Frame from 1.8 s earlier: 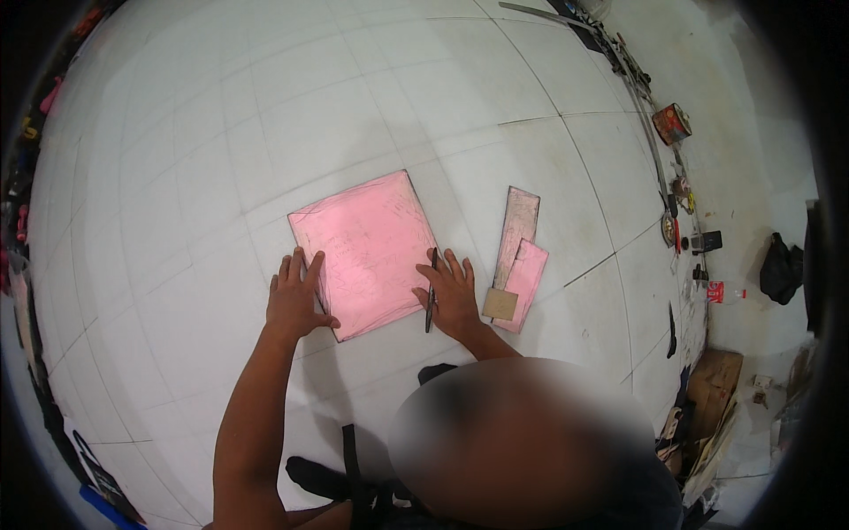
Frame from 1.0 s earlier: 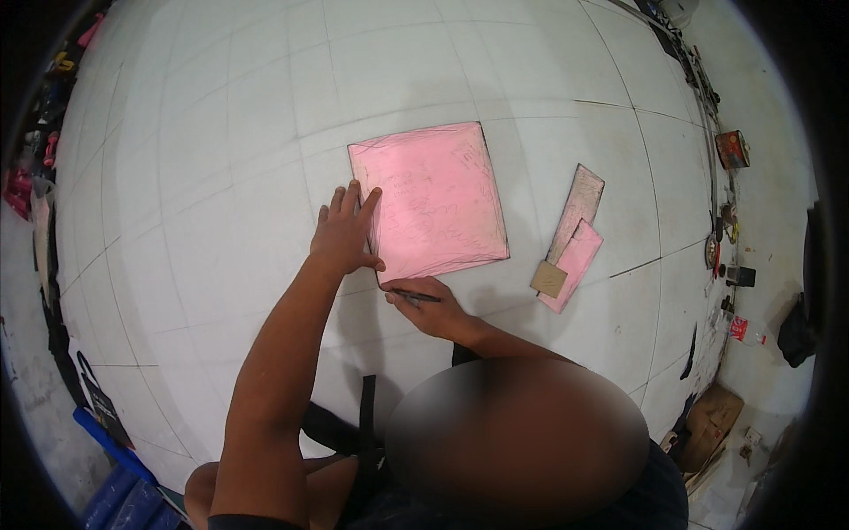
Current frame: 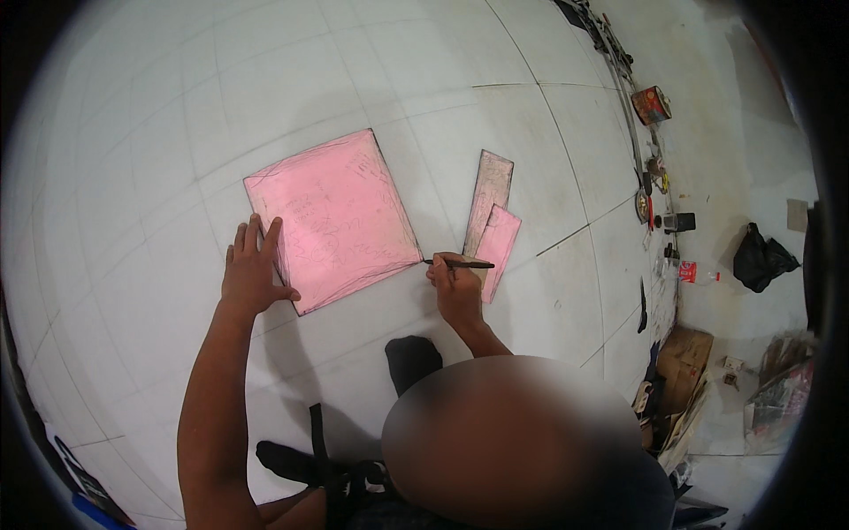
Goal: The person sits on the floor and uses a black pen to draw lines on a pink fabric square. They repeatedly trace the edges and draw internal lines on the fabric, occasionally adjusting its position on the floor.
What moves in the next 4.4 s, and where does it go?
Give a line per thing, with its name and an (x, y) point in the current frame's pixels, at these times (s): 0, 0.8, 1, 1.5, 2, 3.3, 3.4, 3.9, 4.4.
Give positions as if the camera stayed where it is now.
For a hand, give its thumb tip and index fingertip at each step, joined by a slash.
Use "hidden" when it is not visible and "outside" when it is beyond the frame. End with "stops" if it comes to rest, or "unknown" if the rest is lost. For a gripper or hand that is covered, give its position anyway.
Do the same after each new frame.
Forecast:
black pen: (459, 264) (310, 336) (386, 229) (388, 134) (423, 253) (393, 216) (389, 206) (386, 269) (329, 314)
right hand: (437, 260)/(434, 262) (309, 329)/(308, 320) (356, 233)/(356, 225) (378, 137)/(375, 132) (414, 245)/(409, 231) (375, 217)/(373, 216) (372, 213)/(372, 212) (359, 275)/(357, 268) (317, 321)/(312, 314)

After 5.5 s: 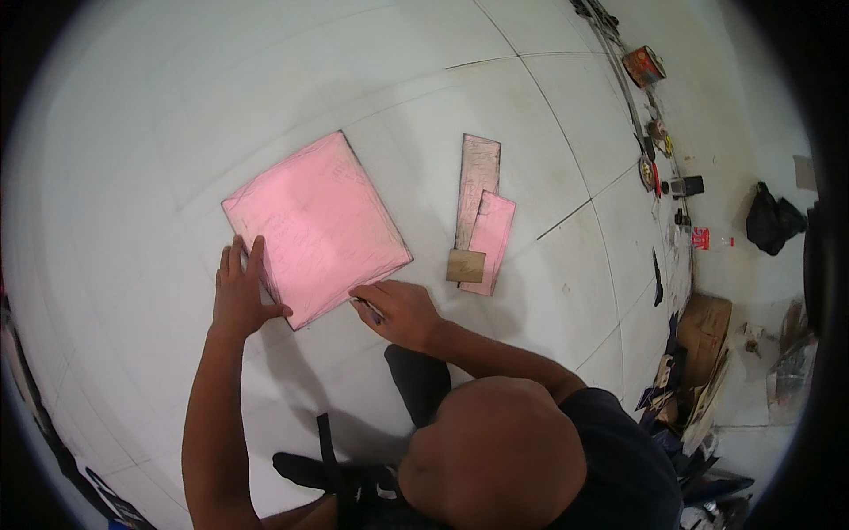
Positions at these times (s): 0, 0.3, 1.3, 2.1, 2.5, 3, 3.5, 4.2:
pink fabric square: (317, 229) (320, 228) (318, 230) (299, 248) (377, 209) (437, 181) (436, 169) (434, 167)
black pen: (369, 307) (386, 140) (436, 278) (478, 276) (479, 300) (456, 269) (458, 254) (460, 252)
stack of pink strips and cardboard piece: (482, 216) (482, 216) (482, 216) (496, 268) (510, 306) stops
left hand: (285, 316)/(258, 236) (288, 316)/(261, 236) (285, 317)/(257, 237) (278, 332)/(244, 265) (348, 287)/(316, 217) (402, 233)/(381, 179) (397, 220)/(372, 164) (401, 222)/(369, 160)
right hand: (363, 300)/(360, 290) (366, 145)/(367, 148) (423, 271)/(417, 258) (464, 280)/(469, 255) (464, 300)/(471, 282) (441, 267)/(449, 244) (446, 249)/(453, 229) (447, 247)/(454, 226)

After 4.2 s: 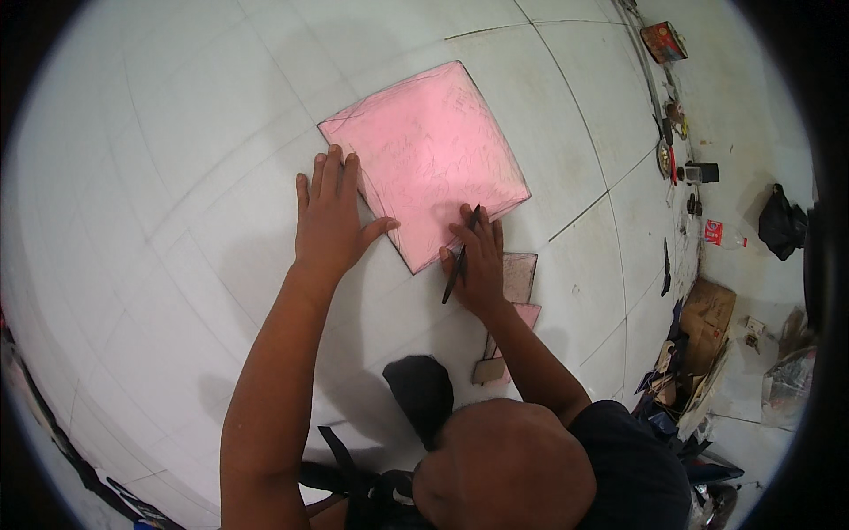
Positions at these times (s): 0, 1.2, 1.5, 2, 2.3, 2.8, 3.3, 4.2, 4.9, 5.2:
pink fabric square: (428, 159) (430, 161) (428, 160) (428, 163) (425, 163) (426, 163) (426, 163) (327, 200) (198, 434) (219, 450)
black pen: (460, 256) (455, 260) (457, 260) (459, 274) (459, 274) (545, 213) (562, 205) (513, 326) (450, 263) (404, 220)
stack of pink strips and cardboard piece: (519, 313) (519, 313) (519, 313) (519, 313) (519, 313) (519, 313) (519, 313) (507, 322) (516, 301) (499, 254)
left hand: (392, 226)/(350, 156) (391, 243)/(345, 161) unknown
right hand: (445, 250)/(454, 226) (440, 254)/(449, 232) (442, 254)/(451, 231) (432, 285)/(430, 273) (432, 281)/(431, 273) (518, 215)/(516, 213) (535, 203)/(536, 200) (493, 307)/(512, 290) (504, 309)/(535, 293) (516, 247)/(539, 222)

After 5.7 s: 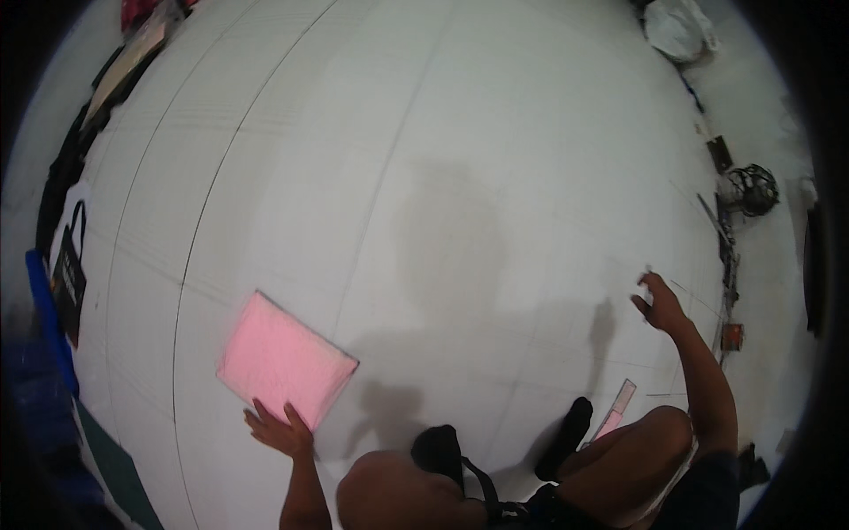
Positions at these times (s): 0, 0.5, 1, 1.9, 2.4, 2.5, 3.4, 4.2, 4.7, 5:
pink fabric square: (285, 360) (289, 368) (267, 356) (261, 364) (261, 364) (261, 364) (261, 364) (290, 366) (286, 339) (283, 343)
black pen: (651, 281) (478, 333) (494, 421) (565, 382) (581, 439) (578, 438) (512, 485) outside outside (392, 484)
stack of pink strips and cardboard piece: (616, 415) (616, 415) (616, 415) (616, 415) (599, 421) (598, 420) (527, 459) (521, 478) stops
left hand: (285, 403)/(253, 400) (287, 405)/(255, 401) (268, 389)/(237, 388) (258, 409)/(236, 381) (231, 407)/(211, 379) (219, 405)/(200, 376) (181, 377)/(180, 353) (254, 390)/(244, 345) (241, 335)/(218, 302) (251, 354)/(229, 314)
right hand: (635, 299)/(641, 282) (466, 339)/(472, 325) (477, 423)/(490, 408) (555, 381)/(563, 377) (573, 427)/(585, 434) (571, 428)/(583, 435) (499, 479)/(521, 479) (445, 529)/(466, 524) outside/(445, 518) (369, 491)/(385, 469)

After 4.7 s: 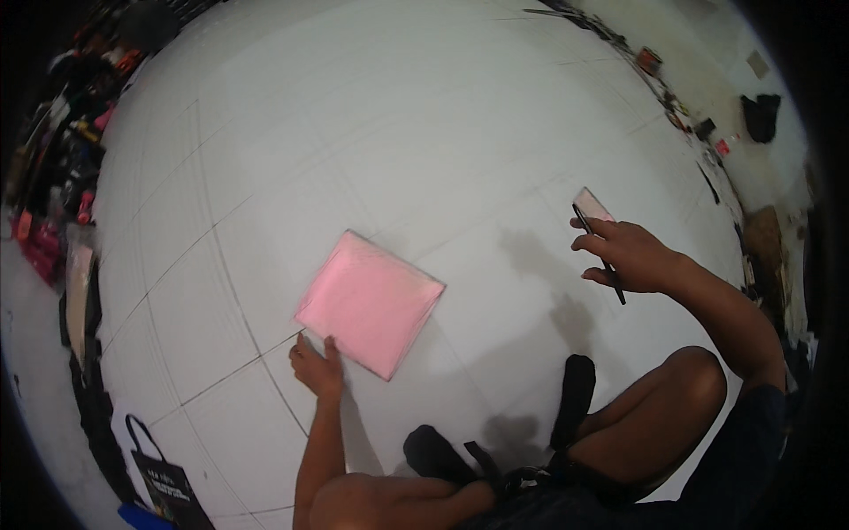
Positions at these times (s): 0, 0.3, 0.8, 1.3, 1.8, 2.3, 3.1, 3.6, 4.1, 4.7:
black pen: (598, 253) (528, 284) (561, 284) (568, 288) (533, 267) (432, 300) stops
left hand: (337, 341)/(299, 335) (356, 347)/(315, 335) (341, 341)/(315, 330) (332, 337)/(315, 331) (336, 337)/(314, 330) (337, 343)/(315, 338) stops
right hand: (589, 280)/(580, 250) (523, 308)/(514, 283) (550, 312)/(546, 291) (557, 312)/(553, 292) (526, 289)/(518, 270) (419, 304)/(416, 290) stops

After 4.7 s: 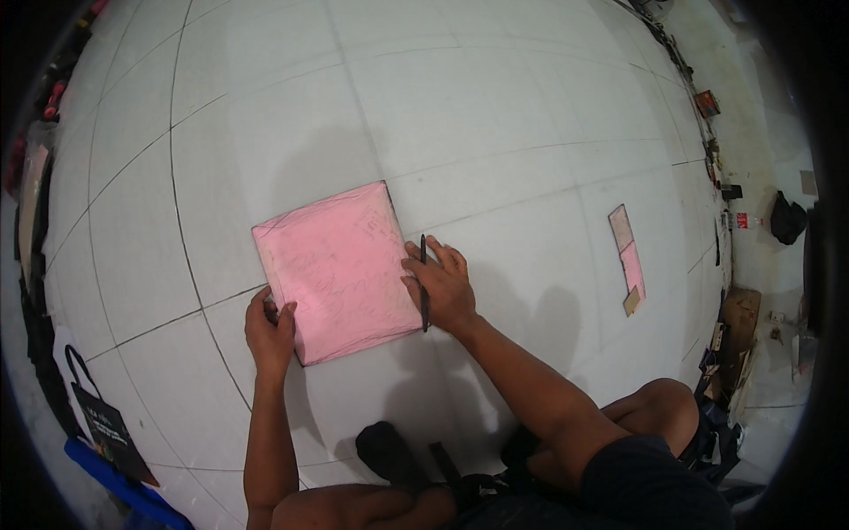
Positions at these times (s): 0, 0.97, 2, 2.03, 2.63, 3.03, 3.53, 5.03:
black pen: (424, 282) (429, 282) (344, 352) (339, 354) (330, 362) (438, 327) (468, 320) (409, 177)
left hand: (291, 306)/(271, 291) (294, 307)/(281, 262) (335, 320)/(329, 251) (335, 320)/(329, 251) (335, 319)/(330, 250) (334, 321)/(327, 250) (327, 322)/(324, 251) (325, 327)/(321, 256)
right hand: (408, 279)/(409, 264) (413, 277)/(414, 266) (332, 364)/(328, 354) (326, 365)/(324, 356) (319, 369)/(312, 358) (414, 336)/(415, 327) (446, 324)/(446, 317) (395, 184)/(393, 177)

